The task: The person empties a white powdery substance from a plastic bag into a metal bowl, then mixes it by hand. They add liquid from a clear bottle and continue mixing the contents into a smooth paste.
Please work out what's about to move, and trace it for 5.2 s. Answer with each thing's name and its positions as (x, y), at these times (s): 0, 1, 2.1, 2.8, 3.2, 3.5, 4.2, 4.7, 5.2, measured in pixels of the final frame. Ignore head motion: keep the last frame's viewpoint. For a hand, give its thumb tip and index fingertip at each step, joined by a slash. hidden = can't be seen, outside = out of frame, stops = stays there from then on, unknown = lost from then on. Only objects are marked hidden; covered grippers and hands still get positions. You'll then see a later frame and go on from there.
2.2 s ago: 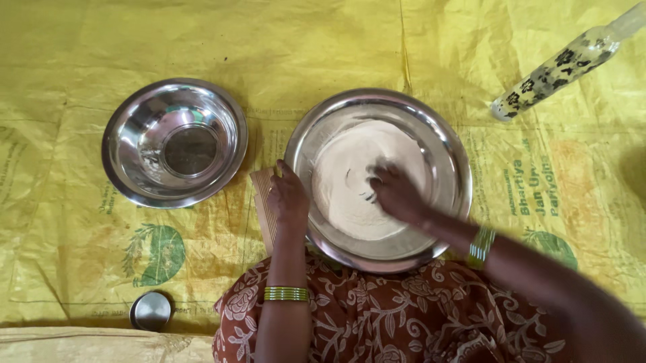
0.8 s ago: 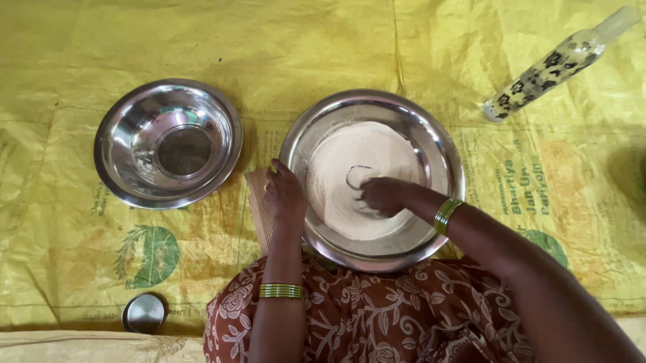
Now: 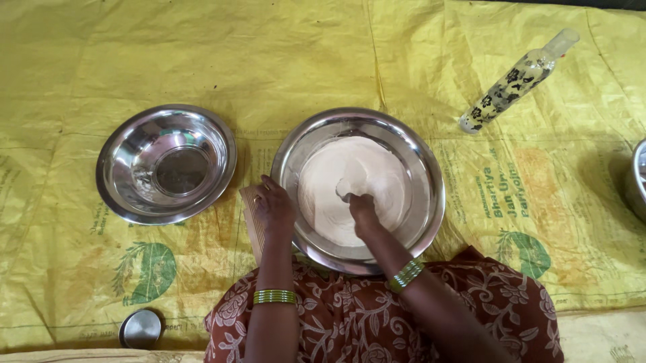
right hand: (347, 198)/(354, 200) (352, 180)/(371, 173) (393, 179)/(391, 176) (368, 196)/(367, 189) (367, 186)/(362, 180) (365, 200)/(364, 190) (342, 211)/(344, 209) (369, 190)/(369, 192) (377, 182)/(372, 184)

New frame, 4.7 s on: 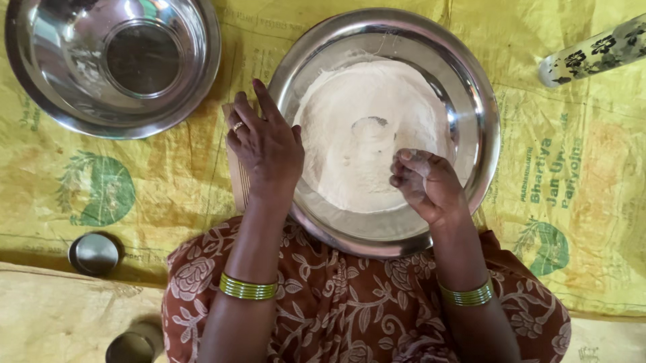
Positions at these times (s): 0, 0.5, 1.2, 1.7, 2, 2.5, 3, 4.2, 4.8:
left hand: (295, 130)/(251, 84) (293, 129)/(249, 84) (291, 130)/(249, 83) (293, 130)/(250, 85) (283, 135)/(252, 91) (276, 138)/(255, 106) (281, 146)/(261, 120) (280, 152)/(255, 115) (280, 146)/(252, 100)
right hand: (405, 156)/(403, 158) (423, 154)/(415, 155) (441, 143)/(441, 139) (414, 164)/(412, 146) (396, 164)/(395, 145) (361, 138)/(367, 136) (381, 173)/(359, 172) (433, 157)/(420, 161) (422, 151)/(428, 151)

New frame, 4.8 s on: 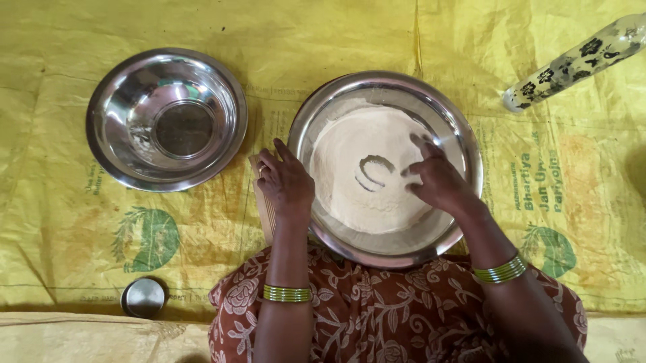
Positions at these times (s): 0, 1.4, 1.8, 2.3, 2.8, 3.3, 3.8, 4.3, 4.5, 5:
clear bottle with black floral print: (579, 61) (579, 61) (579, 61) (579, 61) (587, 59) (585, 83) (554, 146) outside outside (349, 205)
left hand: (295, 173)/(271, 141) (328, 180)/(300, 145) (342, 175)/(321, 136) (342, 173)/(309, 131) (336, 161)/(300, 121) (332, 163)/(298, 124) (327, 155)/(293, 119) (360, 188)/(326, 146) (447, 273)/(434, 203) (395, 272)/(322, 226)
right hand: (408, 160)/(412, 159) (407, 215)/(406, 193) (389, 217)/(394, 200) (489, 123)/(502, 107) (640, 33)/outside (609, 65)/outside (568, 126)/(604, 121) outside outside outside/(509, 250)

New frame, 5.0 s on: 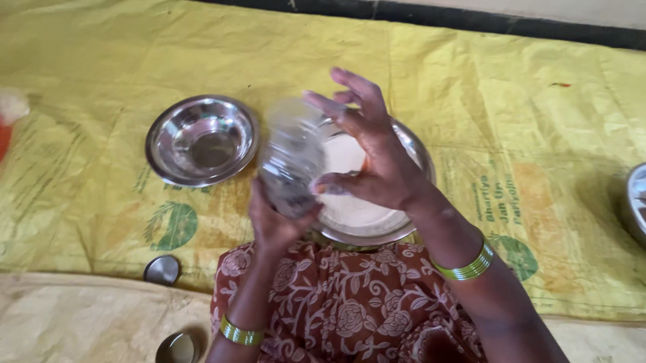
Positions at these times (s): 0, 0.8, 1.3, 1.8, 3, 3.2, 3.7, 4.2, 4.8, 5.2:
clear bottle with black floral print: (293, 161) (229, 140) (272, 149) (271, 148) (245, 151) stops
left hand: (321, 204)/(269, 167) (265, 156)/(215, 146) (282, 166)/(248, 137) (276, 163)/(248, 134) (269, 152)/(205, 138) (275, 155)/(212, 142) (274, 159)/(229, 144) stops
right hand: (323, 188)/(322, 112) (342, 236)/(340, 210) (367, 198)/(369, 193) (367, 197)/(368, 193) (363, 197)/(365, 193) (376, 190)/(377, 184) (407, 168)/(387, 163) (369, 177)/(372, 177) (359, 165)/(366, 160) (326, 163)/(325, 163)

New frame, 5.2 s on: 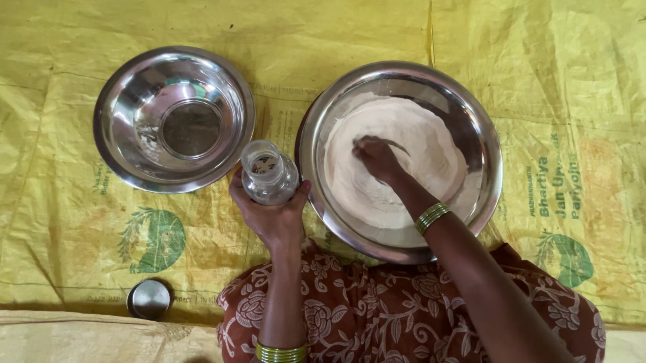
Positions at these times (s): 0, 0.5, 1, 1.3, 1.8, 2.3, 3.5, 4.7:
right hand: (358, 151)/(356, 150) (411, 188)/(414, 188) (400, 180)/(399, 178) (402, 156)/(405, 156) (377, 152)/(381, 150) (360, 154)/(366, 150) (476, 186)/(470, 182) (451, 153)/(457, 149)

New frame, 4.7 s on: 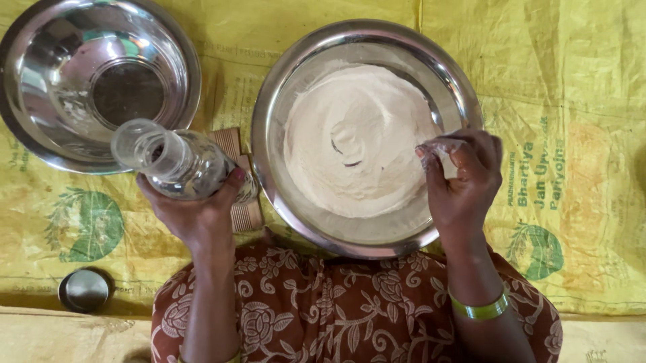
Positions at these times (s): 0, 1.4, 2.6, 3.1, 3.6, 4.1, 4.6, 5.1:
left hand: (239, 177)/(151, 153) (236, 176)/(149, 154) (233, 179)/(141, 156) (231, 176)/(140, 157) (236, 178)/(143, 155) (235, 176)/(143, 154) (234, 171)/(137, 153) (228, 176)/(138, 158)
right hand: (422, 148)/(430, 146) (405, 145)/(412, 142) (417, 138)/(410, 144) (545, 142)/(544, 140) (545, 161)/(544, 158) (483, 137)/(505, 131) (382, 167)/(385, 156) (343, 130)/(348, 98)

